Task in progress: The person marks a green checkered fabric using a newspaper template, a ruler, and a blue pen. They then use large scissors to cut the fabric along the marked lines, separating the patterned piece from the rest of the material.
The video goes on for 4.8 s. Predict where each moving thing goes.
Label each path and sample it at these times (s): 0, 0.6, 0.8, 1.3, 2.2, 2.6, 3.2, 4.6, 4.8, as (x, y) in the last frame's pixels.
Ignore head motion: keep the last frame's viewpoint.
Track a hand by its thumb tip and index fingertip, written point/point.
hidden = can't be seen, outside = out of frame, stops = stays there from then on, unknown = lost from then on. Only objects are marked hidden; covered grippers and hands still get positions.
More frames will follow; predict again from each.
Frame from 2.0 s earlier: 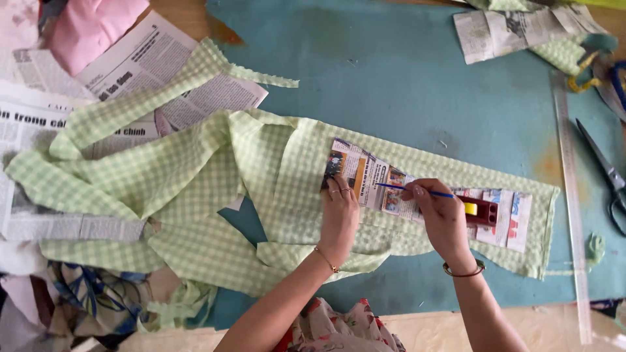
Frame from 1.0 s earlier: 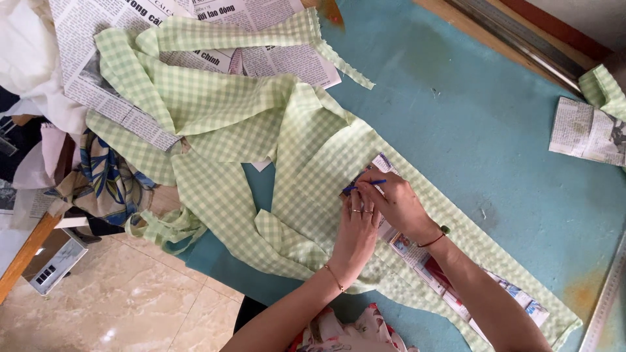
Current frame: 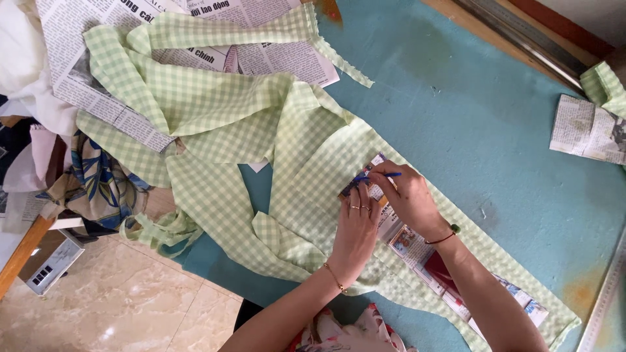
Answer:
blue pen: (378, 177) (469, 219) (612, 331) outside (431, 154) (426, 148) (376, 180) (386, 173) (379, 178)
clear plastic ruler: (604, 303) (604, 303) (604, 303) outside (336, 222) (340, 213) (342, 209) stops
left hand: (372, 216)/(372, 192) (375, 221)/(372, 201) (373, 229)/(371, 204) (387, 258)/(394, 237) (313, 250)/(331, 222) (317, 245)/(329, 215) (320, 244)/(332, 213) stops
right hand: (375, 176)/(375, 172) (460, 207)/(452, 197) (596, 320)/(603, 321) outside (418, 146)/(415, 136) (432, 140)/(419, 139) (375, 177)/(371, 182) (385, 170)/(381, 172) (378, 175)/(373, 176)

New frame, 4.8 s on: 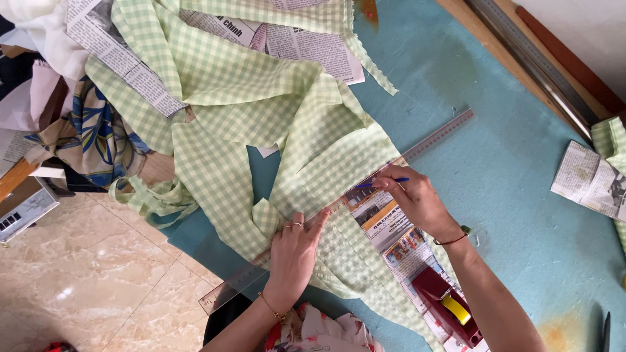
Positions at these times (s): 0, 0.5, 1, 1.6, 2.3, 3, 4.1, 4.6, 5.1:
blue pen: (381, 183) (369, 191) (393, 174) (401, 170) (406, 164) (368, 205) (502, 296) outside outside
clear plastic ruler: (339, 203) (339, 203) (342, 203) (342, 202) (344, 200) (346, 200) (356, 220) (439, 334) outside
left hand: (308, 235)/(324, 205) (307, 234)/(324, 205) (312, 234)/(326, 207) (315, 233)/(326, 206) (317, 233)/(326, 205) (318, 233)/(329, 205) (315, 239)/(327, 213) (298, 295)/(321, 283) (289, 348)/outside
right hand: (381, 180)/(376, 180) (368, 194)/(364, 194) (395, 171)/(389, 170) (401, 168)/(396, 168) (407, 161)/(403, 161) (354, 204)/(359, 200) (500, 272)/(492, 255) outside outside

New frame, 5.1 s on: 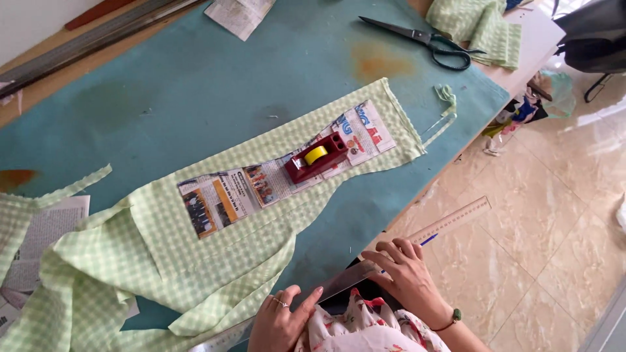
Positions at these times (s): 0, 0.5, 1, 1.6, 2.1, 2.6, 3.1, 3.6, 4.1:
blue pen: (418, 245) (480, 167) (461, 93) (390, 101) (379, 99) hidden hidden hidden hidden
clear plastic ruler: (352, 274) (438, 145) (427, 80) (433, 46) (433, 46) (433, 46) (433, 46) (460, 52) (455, 122)
red tape dispenser: (317, 157) (317, 157) (321, 171) (307, 142) (252, 92) (257, 86) stops
newspaper template: (286, 174) (286, 174) (286, 174) (286, 174) (301, 180) (313, 76) outside stops
left hand: (309, 313)/(317, 290) (312, 220)/(286, 199) (327, 183)/(315, 153) (311, 156)/(302, 124) (259, 104)/(245, 77) (257, 89)/(236, 62) (342, 197)/(325, 184) (362, 197)/(349, 183) (387, 163)/(378, 144)
right hand: (371, 279)/(365, 253) (438, 181)/(441, 161) (422, 103)/(425, 87) (373, 130)/(366, 114) (363, 133)/(357, 119) (357, 10)/(355, 10) (422, 28)/(429, 11) (455, 98)/(460, 94) (444, 197)/(446, 180)

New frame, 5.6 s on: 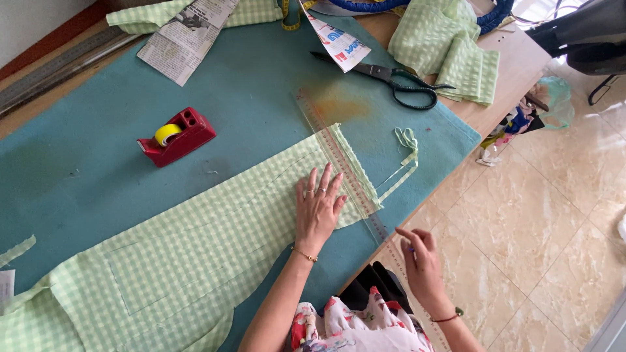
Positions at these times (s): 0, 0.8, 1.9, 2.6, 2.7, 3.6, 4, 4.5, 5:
blue pen: hidden (352, 140) (430, 268) (421, 172) (421, 143) (353, 144) (350, 145) (347, 145) (371, 132)
clear plastic ruler: (369, 217) (368, 209) (378, 220) (290, 216) (278, 199) (261, 203) (261, 203) (260, 201) (250, 203)
left hand: (346, 195)/(340, 173) (358, 193)/(335, 159) (361, 187)/(331, 155) (249, 236)/(249, 227) (235, 231)/(233, 225) (230, 222)/(222, 227) (232, 220)/(224, 226) stops
right hand: (398, 245)/(399, 227) (354, 136)/(348, 136) (402, 271)/(406, 245) (393, 193)/(385, 169) (419, 142)/(406, 130) (355, 139)/(354, 142) (352, 142)/(350, 145) (349, 144)/(348, 144) (370, 130)/(371, 131)

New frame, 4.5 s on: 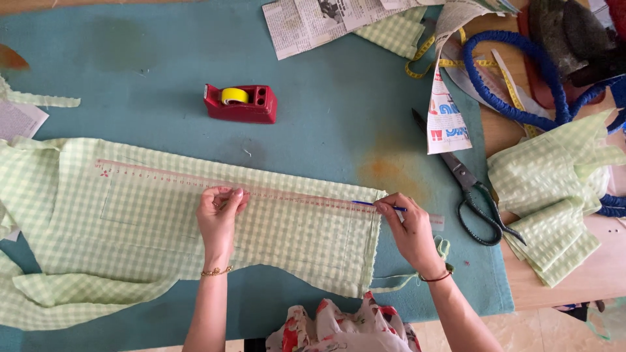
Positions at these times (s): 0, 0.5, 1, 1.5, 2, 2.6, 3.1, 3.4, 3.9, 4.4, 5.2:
blue pen: (379, 205) (410, 211) (389, 203) (404, 253) (421, 310) (371, 287) (369, 282) (370, 281) (385, 284) (325, 274) (244, 251)
clear plastic ruler: (269, 196) (258, 192) (262, 194) (254, 214) (243, 278) (235, 265) (237, 263) (234, 260) (230, 259) (234, 256) (245, 254)
left hand: (238, 192)/(230, 191) (239, 191)/(231, 192) (237, 192)/(229, 192) (226, 214)/(219, 210) (205, 276)/(201, 269) (206, 263)/(199, 260) (209, 261)/(202, 258) (207, 258)/(199, 257) (209, 257)/(200, 255) (213, 254)/(206, 252) (214, 248)/(209, 249)
right hand: (381, 206)/(381, 204) (410, 210)/(411, 210) (379, 204)/(384, 204) (419, 221)/(408, 214) (439, 319)/(429, 293) (381, 284)/(375, 287) (377, 277)/(373, 280) (378, 276)/(374, 280) (392, 281)/(390, 283) (315, 276)/(329, 278) (240, 258)/(252, 258)

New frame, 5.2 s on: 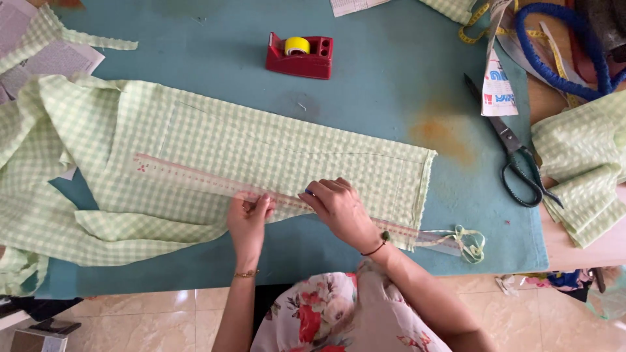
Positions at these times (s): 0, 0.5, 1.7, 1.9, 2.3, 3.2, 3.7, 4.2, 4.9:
blue pen: (309, 193) (374, 200) (235, 171) (259, 176) (175, 151) (195, 149) (175, 149) (114, 130) (336, 250)
clear plastic ruler: (293, 205) (222, 201) (175, 171) (179, 174) (181, 172) (130, 160) (129, 158) (132, 160) (132, 182)
left hand: (265, 198)/(259, 198) (184, 198)/(179, 193) (151, 163)/(145, 163) (152, 164)/(145, 164) (155, 162)/(149, 165) (95, 147)/(89, 150) (97, 147)/(92, 149) (99, 146)/(95, 150) (85, 171)/(83, 168)
right hand: (306, 199)/(316, 200) (384, 197)/(376, 200) (229, 175)/(237, 176) (250, 178)/(254, 179) (168, 156)/(181, 160) (184, 152)/(198, 158) (178, 145)/(183, 150) (100, 135)/(112, 136) (297, 250)/(307, 218)

